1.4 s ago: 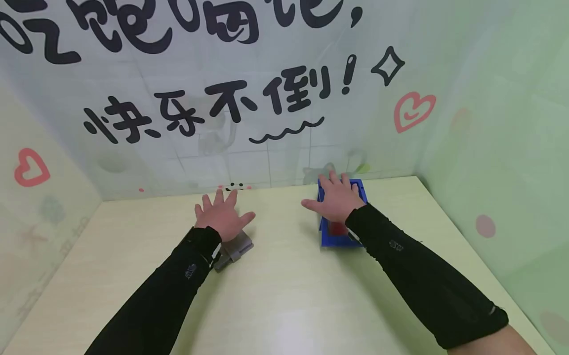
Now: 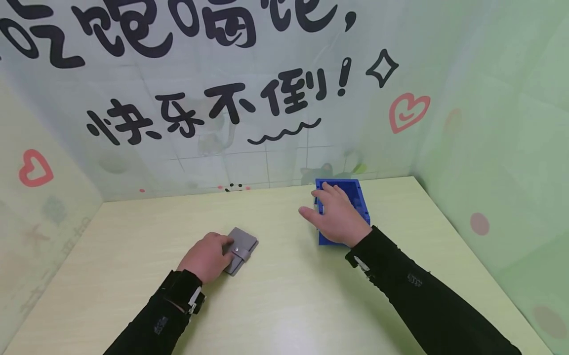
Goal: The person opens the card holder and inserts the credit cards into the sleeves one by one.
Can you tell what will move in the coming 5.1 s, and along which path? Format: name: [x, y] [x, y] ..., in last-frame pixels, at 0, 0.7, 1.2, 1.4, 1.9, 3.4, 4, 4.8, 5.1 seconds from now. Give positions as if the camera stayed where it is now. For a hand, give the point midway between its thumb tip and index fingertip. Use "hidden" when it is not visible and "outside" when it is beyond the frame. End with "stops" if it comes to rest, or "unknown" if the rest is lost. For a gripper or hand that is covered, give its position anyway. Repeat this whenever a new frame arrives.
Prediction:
gray card holder: [238, 250] [272, 271] [285, 276] [286, 278] [286, 277] [288, 273] [279, 270] [274, 271] [274, 272]
left hand: [232, 244] [263, 268] [276, 275] [278, 278] [278, 279] [286, 263] [261, 252] [256, 269] [257, 270]
right hand: [302, 200] [275, 247] [282, 273] stops

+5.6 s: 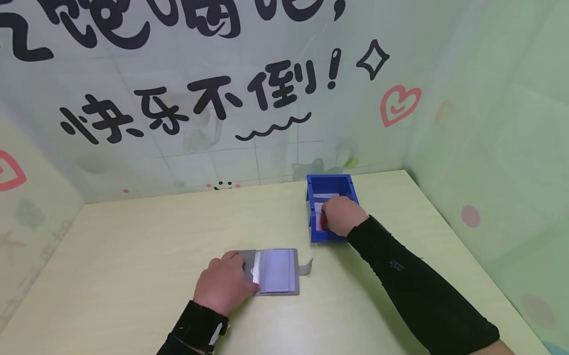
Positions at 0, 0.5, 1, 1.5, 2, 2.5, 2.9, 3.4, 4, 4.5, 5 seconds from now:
white card with red circles: [327, 223] [327, 223] [326, 223] [326, 221] [328, 214] [320, 219] [299, 232] [276, 246] [263, 251] [251, 258] [253, 267]
left hand: [248, 272] [248, 273] [248, 273] [248, 272] [247, 272] [247, 269] [255, 259] [264, 248] [254, 240] [243, 245] [245, 252]
right hand: [322, 216] [322, 215] [321, 214] [321, 212] [325, 206] [316, 204] [297, 216] [279, 231] [274, 246] [281, 270] [282, 273]

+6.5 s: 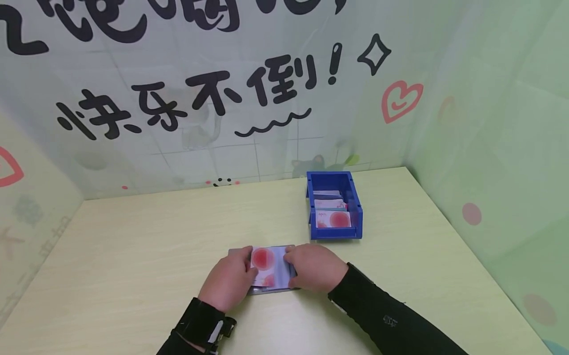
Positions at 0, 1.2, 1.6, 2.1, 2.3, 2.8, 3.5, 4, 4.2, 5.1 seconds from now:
white card with red circles: [263, 267] [276, 267] [276, 266] [276, 267] [276, 267] [277, 268] [270, 264] [259, 261] [257, 261] [255, 267]
left hand: [253, 254] [268, 266] [269, 266] [269, 267] [270, 268] [270, 271] [274, 267] [258, 264] [255, 258] [247, 259]
right hand: [282, 271] [282, 260] [282, 256] [281, 255] [280, 255] [281, 251] [275, 247] [274, 260] [275, 263] [281, 263]

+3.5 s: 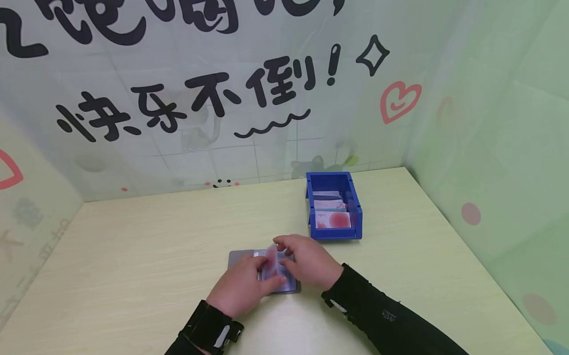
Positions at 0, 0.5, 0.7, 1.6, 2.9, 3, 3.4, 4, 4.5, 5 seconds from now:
gray card holder: [264, 271] [265, 268] [265, 268] [271, 268] [277, 269] stops
white card with red circles: [270, 265] [259, 262] [257, 262] [255, 268] [261, 270] stops
white card with red circles: [333, 220] [333, 220] [333, 220] [333, 220] [333, 220] [333, 220] [333, 220] [327, 220] [328, 216] [332, 207]
left hand: [274, 268] [258, 265] [254, 259] [247, 260] [254, 265] stops
right hand: [274, 248] [274, 261] [274, 264] [281, 264] [320, 215] [321, 214] [320, 212] [319, 209] [322, 211] [326, 201]

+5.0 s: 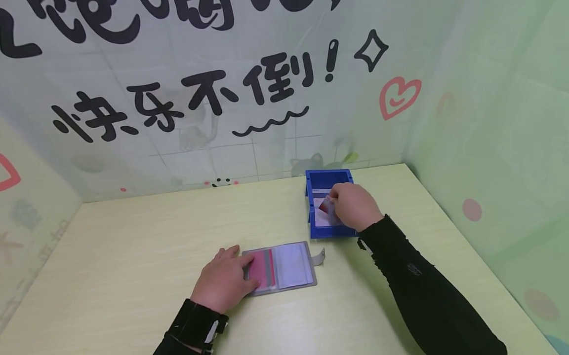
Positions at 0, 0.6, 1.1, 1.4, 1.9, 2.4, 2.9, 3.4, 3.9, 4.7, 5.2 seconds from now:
white card with red circles: [329, 207] [315, 221] [286, 254] [284, 260] [284, 262] [286, 266] [285, 268] [277, 266] [274, 266] [266, 268] [262, 270]
right hand: [326, 199] [311, 201] [284, 234] [282, 239] [281, 242] [283, 246] [280, 249] [277, 249] [276, 250] [271, 255] [268, 258]

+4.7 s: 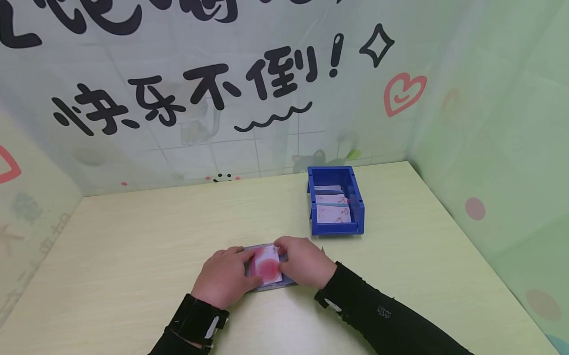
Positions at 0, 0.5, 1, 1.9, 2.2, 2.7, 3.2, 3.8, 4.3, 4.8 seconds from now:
right hand: [273, 252] [270, 255] [269, 256] [270, 253] [306, 218] [320, 205] stops

